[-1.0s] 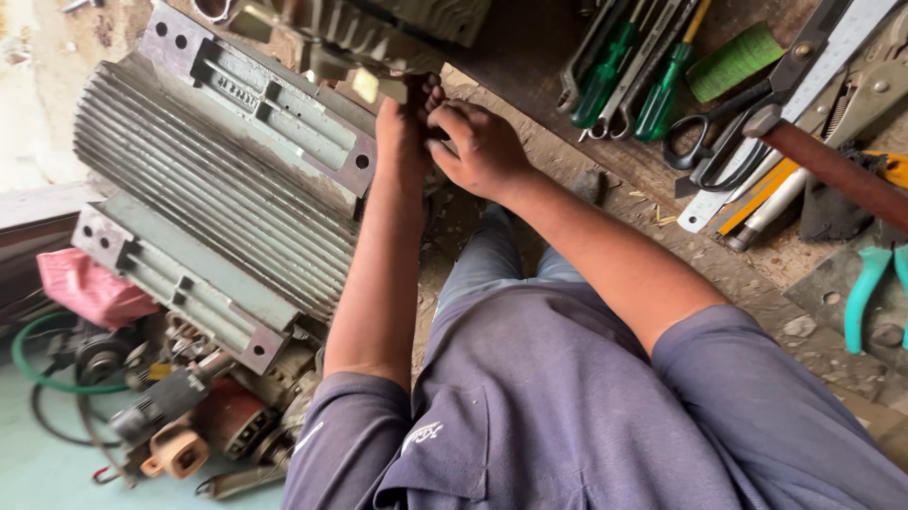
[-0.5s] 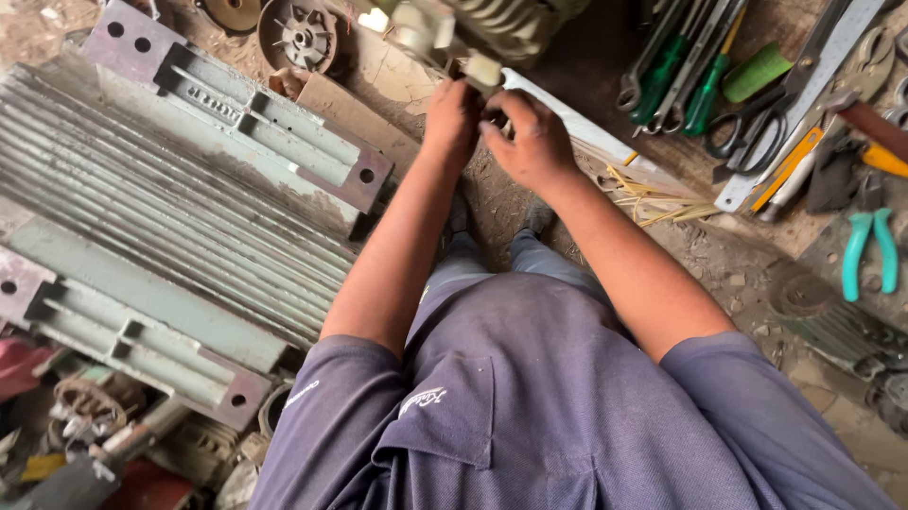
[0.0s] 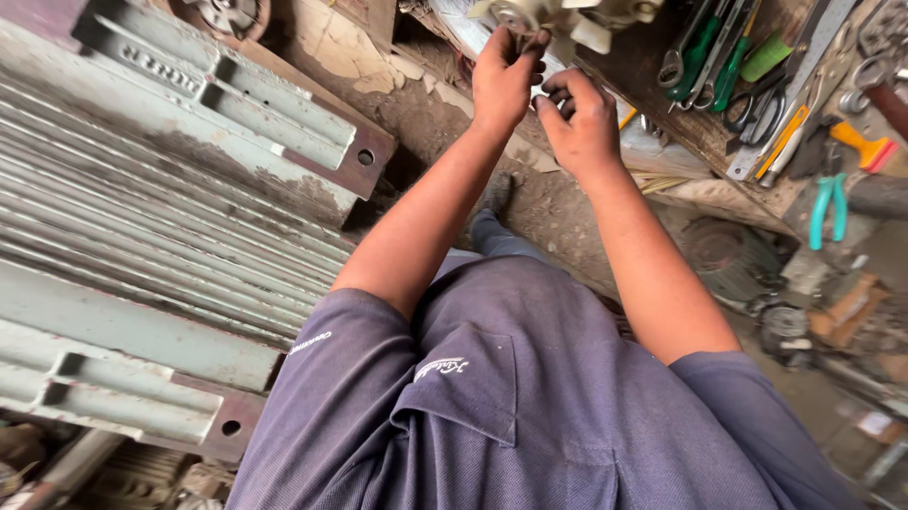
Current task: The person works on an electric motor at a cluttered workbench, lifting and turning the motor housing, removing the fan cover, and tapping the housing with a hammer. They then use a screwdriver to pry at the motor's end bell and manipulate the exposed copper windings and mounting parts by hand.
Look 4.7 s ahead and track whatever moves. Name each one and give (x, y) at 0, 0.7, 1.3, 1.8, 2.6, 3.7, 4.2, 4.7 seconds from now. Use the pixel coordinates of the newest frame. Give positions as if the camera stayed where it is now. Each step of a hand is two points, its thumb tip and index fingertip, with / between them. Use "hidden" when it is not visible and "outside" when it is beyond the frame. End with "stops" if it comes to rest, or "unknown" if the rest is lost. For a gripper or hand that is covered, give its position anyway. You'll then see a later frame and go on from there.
small metal circlip pliers: (519, 45) (539, 39) (533, 37) stops
left hand: (548, 20)/(543, 30) (560, 21)/(563, 29) (556, 19)/(548, 22) (551, 13)/(553, 18) (553, 15)/(557, 16) (549, 16)/(546, 19) (550, 14)/(544, 16) (551, 3)/(550, 7)
right hand: (537, 95)/(546, 86) (550, 102)/(560, 91) (549, 115)/(561, 104) (552, 120)/(563, 108) (547, 120)/(559, 107) (600, 74)/(609, 73) (654, 4)/(669, 14) outside

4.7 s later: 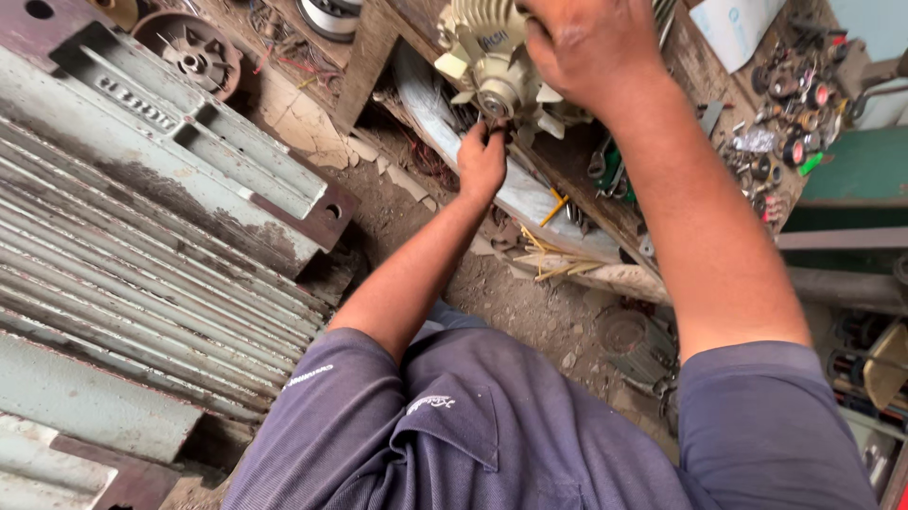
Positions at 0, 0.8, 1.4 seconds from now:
right hand: (542, 28)/(531, 3) (542, 9)/outside (552, 11)/(553, 1)

